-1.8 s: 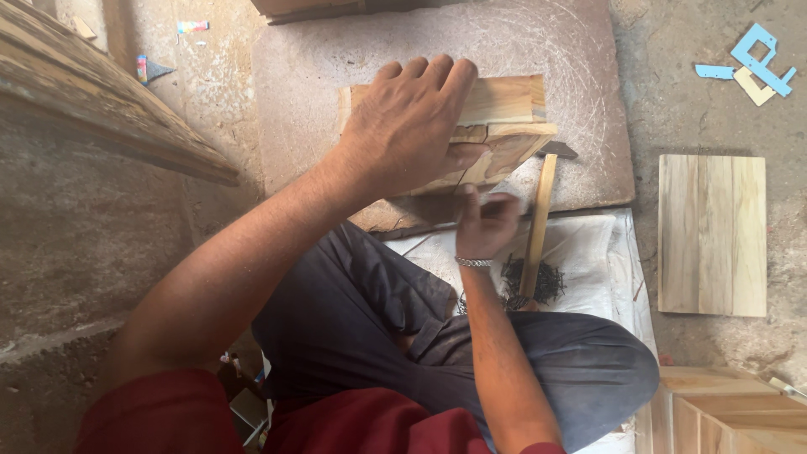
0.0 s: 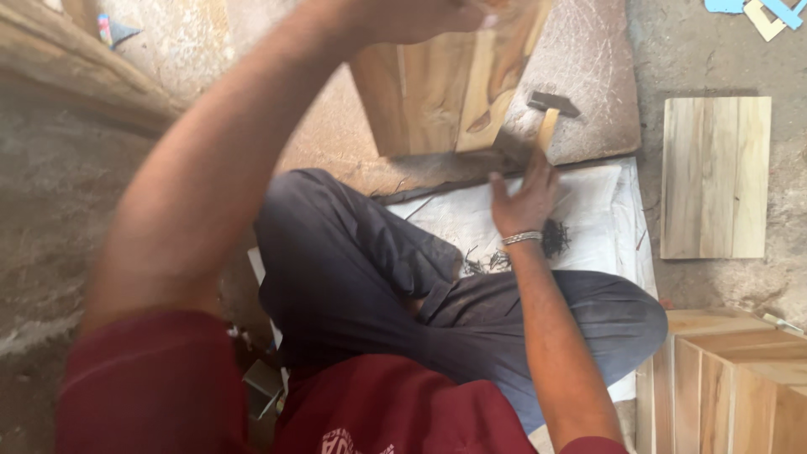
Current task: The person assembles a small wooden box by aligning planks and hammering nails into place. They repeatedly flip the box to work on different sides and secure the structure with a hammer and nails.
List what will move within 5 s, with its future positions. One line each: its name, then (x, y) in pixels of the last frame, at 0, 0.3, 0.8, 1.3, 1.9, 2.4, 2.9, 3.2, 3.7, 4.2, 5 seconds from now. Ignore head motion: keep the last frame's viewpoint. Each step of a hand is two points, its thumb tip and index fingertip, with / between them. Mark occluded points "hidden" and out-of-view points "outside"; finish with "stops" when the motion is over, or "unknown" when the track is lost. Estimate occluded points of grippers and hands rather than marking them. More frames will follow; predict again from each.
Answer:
small wooden plank box: hidden (402, 73) (389, 78) (379, 84) (380, 82) (382, 80) (393, 90) (397, 87) (397, 89) (382, 84) (386, 80)
right hand: (493, 176)/(542, 148) (450, 167)/(482, 117) (476, 103)/(521, 55) (458, 73)/(478, 58) (460, 80)/(477, 69) (465, 81)/(478, 70) (453, 86)/(479, 60) (421, 165)/(443, 105) (421, 168)/(444, 112) (411, 157)/(472, 131) (415, 144)/(470, 127)

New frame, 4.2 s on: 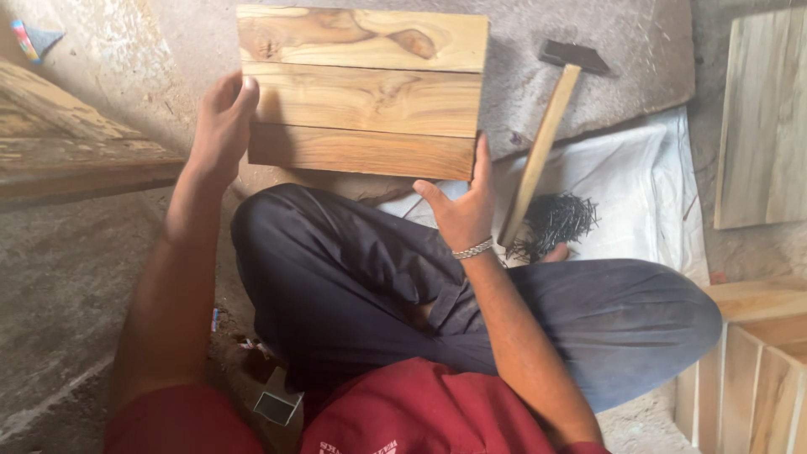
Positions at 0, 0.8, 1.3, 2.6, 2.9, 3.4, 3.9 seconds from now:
left hand: (251, 79)/(263, 71) (267, 83)/(260, 77) (272, 86)/(258, 80) (266, 86)/(249, 82) (268, 85)/(250, 79) (257, 70)/(251, 66) (253, 57)/(257, 57)
right hand: (414, 184)/(485, 135) (416, 170)/(483, 128) (417, 168)/(480, 128) (423, 190)/(476, 151) (428, 180)/(479, 141) (444, 151)/(486, 106) (439, 149)/(488, 97)

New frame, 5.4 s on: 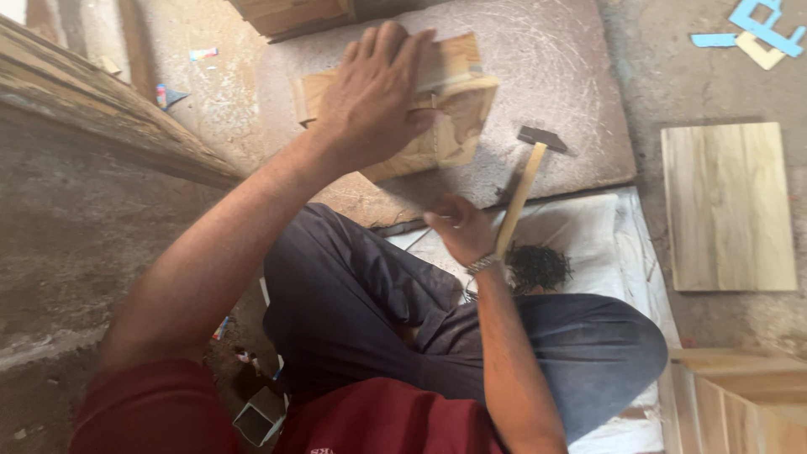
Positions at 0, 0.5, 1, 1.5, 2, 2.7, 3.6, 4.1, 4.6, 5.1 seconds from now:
small wooden plank box: (410, 111) (402, 110) (406, 105) (409, 100) (404, 99) (406, 105) (400, 75) (290, 88) (362, 133) (360, 135)
hammer with wooden handle: (523, 189) (521, 189) (547, 112) (564, 105) (695, 58) (555, 124) (582, 119) (534, 173) (526, 153) (526, 153)
left hand: (436, 122)/(430, 33) (454, 112)/(416, 48) (456, 111)/(424, 52) (456, 112)/(425, 53) (457, 110)/(424, 52) (459, 113)/(425, 53) (444, 43)/(427, 18) (278, 23)/(269, 27) (291, 101)/(296, 119) (296, 94)/(290, 99)
right hand: (434, 218)/(453, 201) (485, 218)/(491, 220) (522, 209)/(584, 135) (563, 212)/(591, 157) (577, 206)/(605, 152) (542, 224)/(575, 170) (525, 179)/(583, 143) (470, 207)/(499, 180) (412, 186)/(445, 168) (396, 188)/(444, 156)

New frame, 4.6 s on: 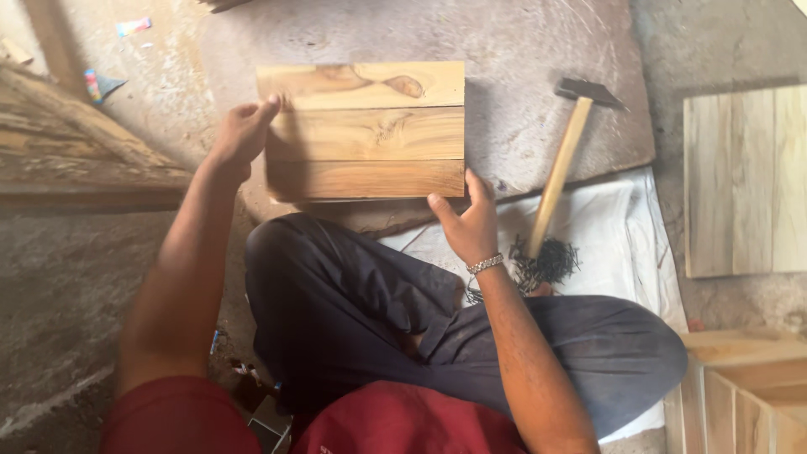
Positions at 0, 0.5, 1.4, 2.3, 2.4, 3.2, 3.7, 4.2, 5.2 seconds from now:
small wooden plank box: (364, 131) (362, 132) (374, 126) (382, 129) (380, 126) (387, 130) (379, 136) (384, 134) (390, 131)
left hand: (271, 97)/(279, 115) (276, 85)/(267, 89) (301, 80)/(254, 58) (304, 139)/(296, 116) (306, 138)/(292, 113) (311, 146)/(294, 120) (308, 121)/(304, 117) (310, 115)/(300, 112) (300, 131)/(304, 129)
right hand: (432, 196)/(467, 168) (414, 199)/(467, 154) (423, 199)/(474, 151) (449, 154)/(469, 123) (449, 152)/(473, 119) (446, 157)/(479, 119) (447, 156)/(484, 126) (447, 155)/(485, 124) (496, 142)/(492, 137)

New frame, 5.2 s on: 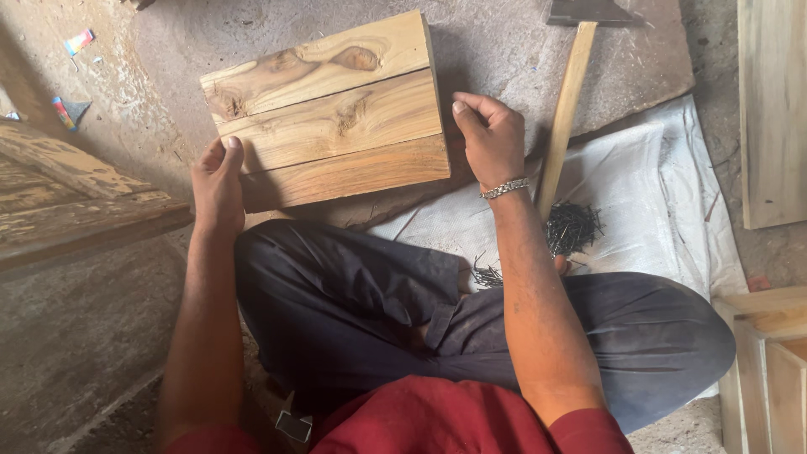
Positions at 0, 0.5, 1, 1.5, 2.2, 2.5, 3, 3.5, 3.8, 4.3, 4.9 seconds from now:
small wooden plank box: (330, 116) (327, 121) (329, 117) (333, 114) (335, 111) (336, 110) (333, 113) (335, 139) (443, 250) (679, 411) (568, 341)
left hand: (232, 140)/(242, 132) (238, 186)/(242, 187) (244, 178)/(243, 184) (244, 166)/(228, 168) (248, 163)/(227, 164) (250, 160)/(230, 163) (247, 156)/(228, 159) (233, 170)/(227, 162) (295, 205)/(282, 182) (471, 302)/(449, 235) (366, 231)/(427, 161)
right hand: (456, 103)/(454, 95) (440, 146)/(446, 139) (431, 165)/(451, 135) (415, 150)/(447, 110) (415, 149)/(450, 108) (417, 147)/(453, 106) (415, 149)/(451, 107) (448, 189)/(483, 133) (576, 376)/(646, 334) outside outside/(788, 442)

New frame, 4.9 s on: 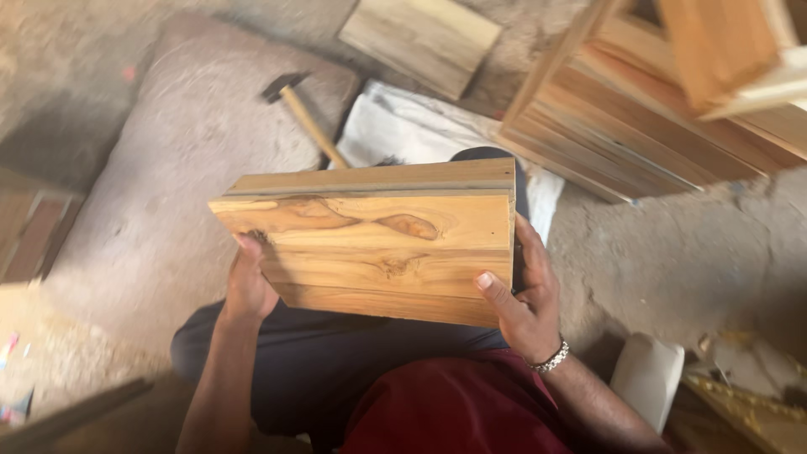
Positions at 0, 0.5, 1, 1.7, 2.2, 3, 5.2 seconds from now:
small wooden plank box: (381, 245) (390, 273) (402, 298) (404, 296) (389, 282) (365, 257) (284, 241)
left hand: (241, 241)/(280, 212) (273, 277)/(290, 254) (311, 283)/(335, 271) (304, 295)/(325, 284) (288, 294)/(302, 280) (318, 315)/(251, 267) (256, 210)/(239, 195)
right hand: (481, 279)/(514, 220) (476, 286)/(511, 224) (488, 282)/(481, 249) (486, 287)/(484, 238) (445, 276)/(458, 221) (431, 262)/(430, 222) (266, 214)/(244, 239)

